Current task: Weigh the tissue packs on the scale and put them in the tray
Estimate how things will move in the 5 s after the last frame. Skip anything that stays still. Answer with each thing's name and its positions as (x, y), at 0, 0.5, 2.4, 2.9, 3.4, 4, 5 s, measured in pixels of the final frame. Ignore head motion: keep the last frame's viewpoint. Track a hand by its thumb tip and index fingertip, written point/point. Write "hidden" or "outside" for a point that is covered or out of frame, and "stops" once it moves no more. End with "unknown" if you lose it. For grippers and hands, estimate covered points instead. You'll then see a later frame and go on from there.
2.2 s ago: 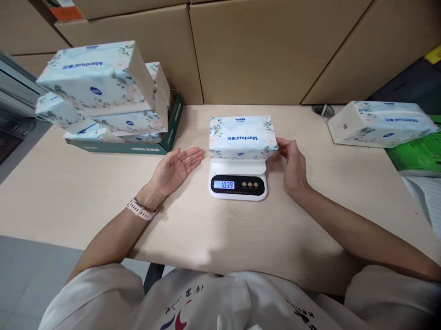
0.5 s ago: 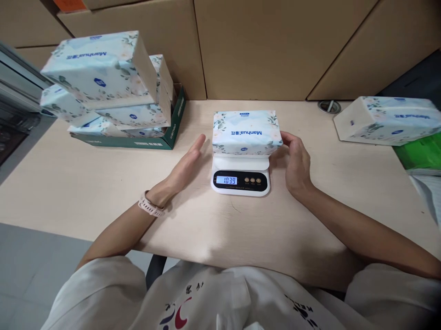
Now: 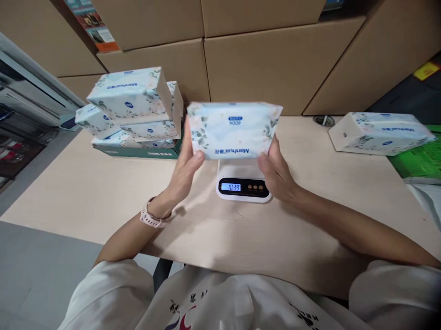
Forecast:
floral Manhua tissue pack: (233, 129) hidden (139, 59) stops
floral Manhua tissue pack: (380, 133) (380, 133) (380, 133) (380, 133) (333, 124) (248, 153) (251, 149)

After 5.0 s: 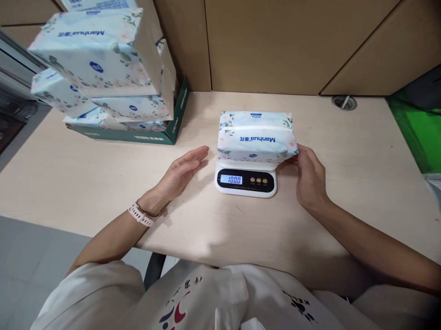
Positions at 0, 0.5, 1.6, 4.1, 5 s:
floral Manhua tissue pack: (98, 49) (98, 49) (98, 49) (255, 126) (250, 135)
left hand: (203, 159)/(208, 149) (203, 160)/(208, 150) (201, 156)/(210, 144) (228, 139)/(217, 93) (193, 144)/(206, 138)

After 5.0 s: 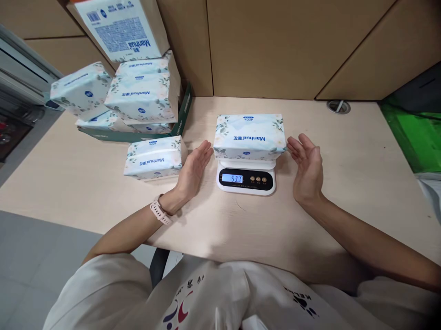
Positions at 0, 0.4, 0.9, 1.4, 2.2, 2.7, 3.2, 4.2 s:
left hand: (196, 145)/(208, 139) (197, 146)/(209, 142) (197, 147)/(210, 142) (194, 144)/(212, 143) (196, 144)/(210, 144) (197, 145)/(207, 144) (195, 144)/(205, 135) (329, 211)/(320, 173)
right hand: (315, 145)/(295, 134) (314, 147)/(293, 137) (312, 146)/(290, 140) (309, 146)/(288, 141) (300, 150)/(284, 142) (298, 151)/(283, 142) (302, 152)/(285, 140) (351, 189)/(396, 161)

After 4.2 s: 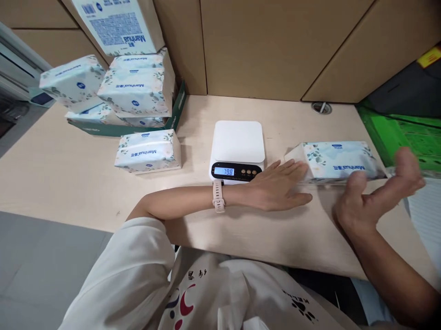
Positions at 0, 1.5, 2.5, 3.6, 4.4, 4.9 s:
floral Manhua tissue pack: (147, 151) (232, 121) (245, 127) stops
left hand: (312, 199)/(305, 166) (209, 118)/(225, 114) (200, 140)/(201, 131) (200, 143)/(202, 134) stops
right hand: (332, 180)/(369, 154) (267, 96)/(242, 112) (288, 133)/(274, 131) (285, 134)/(270, 137) (284, 134)/(275, 144) (285, 135)/(273, 144)

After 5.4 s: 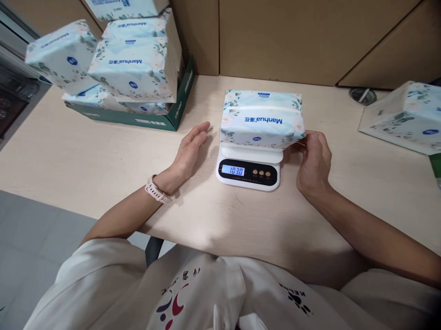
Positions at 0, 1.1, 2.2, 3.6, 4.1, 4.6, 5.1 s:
floral Manhua tissue pack: (263, 118) (263, 118) (336, 107) (356, 99) stops
floral Manhua tissue pack: (133, 71) (133, 71) (133, 71) (133, 71) (149, 69) (264, 124) (263, 124)
left hand: (207, 133)/(210, 125) (205, 148)/(210, 128) (320, 109)/(319, 80) outside unknown
right hand: (313, 130)/(293, 138) (309, 131)/(288, 137) (350, 115)/(355, 103) (193, 40)/(183, 62) (173, 3)/(151, 49) (318, 103)/(273, 114) (328, 131)/(304, 128)

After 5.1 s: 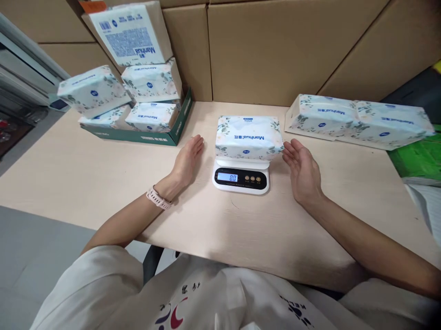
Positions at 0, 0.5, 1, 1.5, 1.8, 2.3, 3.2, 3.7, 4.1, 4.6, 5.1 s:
left hand: (195, 134)/(204, 135) (193, 139)/(201, 139) (194, 140)/(201, 140) (196, 141)/(201, 140) (197, 143)/(201, 141) (201, 146)/(202, 142) (202, 147)/(202, 143) (202, 148)/(203, 143) stops
right hand: (302, 141)/(285, 140) (293, 147)/(280, 144) (293, 143)/(280, 141) (296, 146)/(282, 144) (296, 147)/(282, 145) (294, 147)/(279, 146) (292, 148)/(282, 161) (292, 148)/(282, 161) (291, 148)/(278, 159) (291, 148)/(277, 158) (293, 147)/(278, 152)

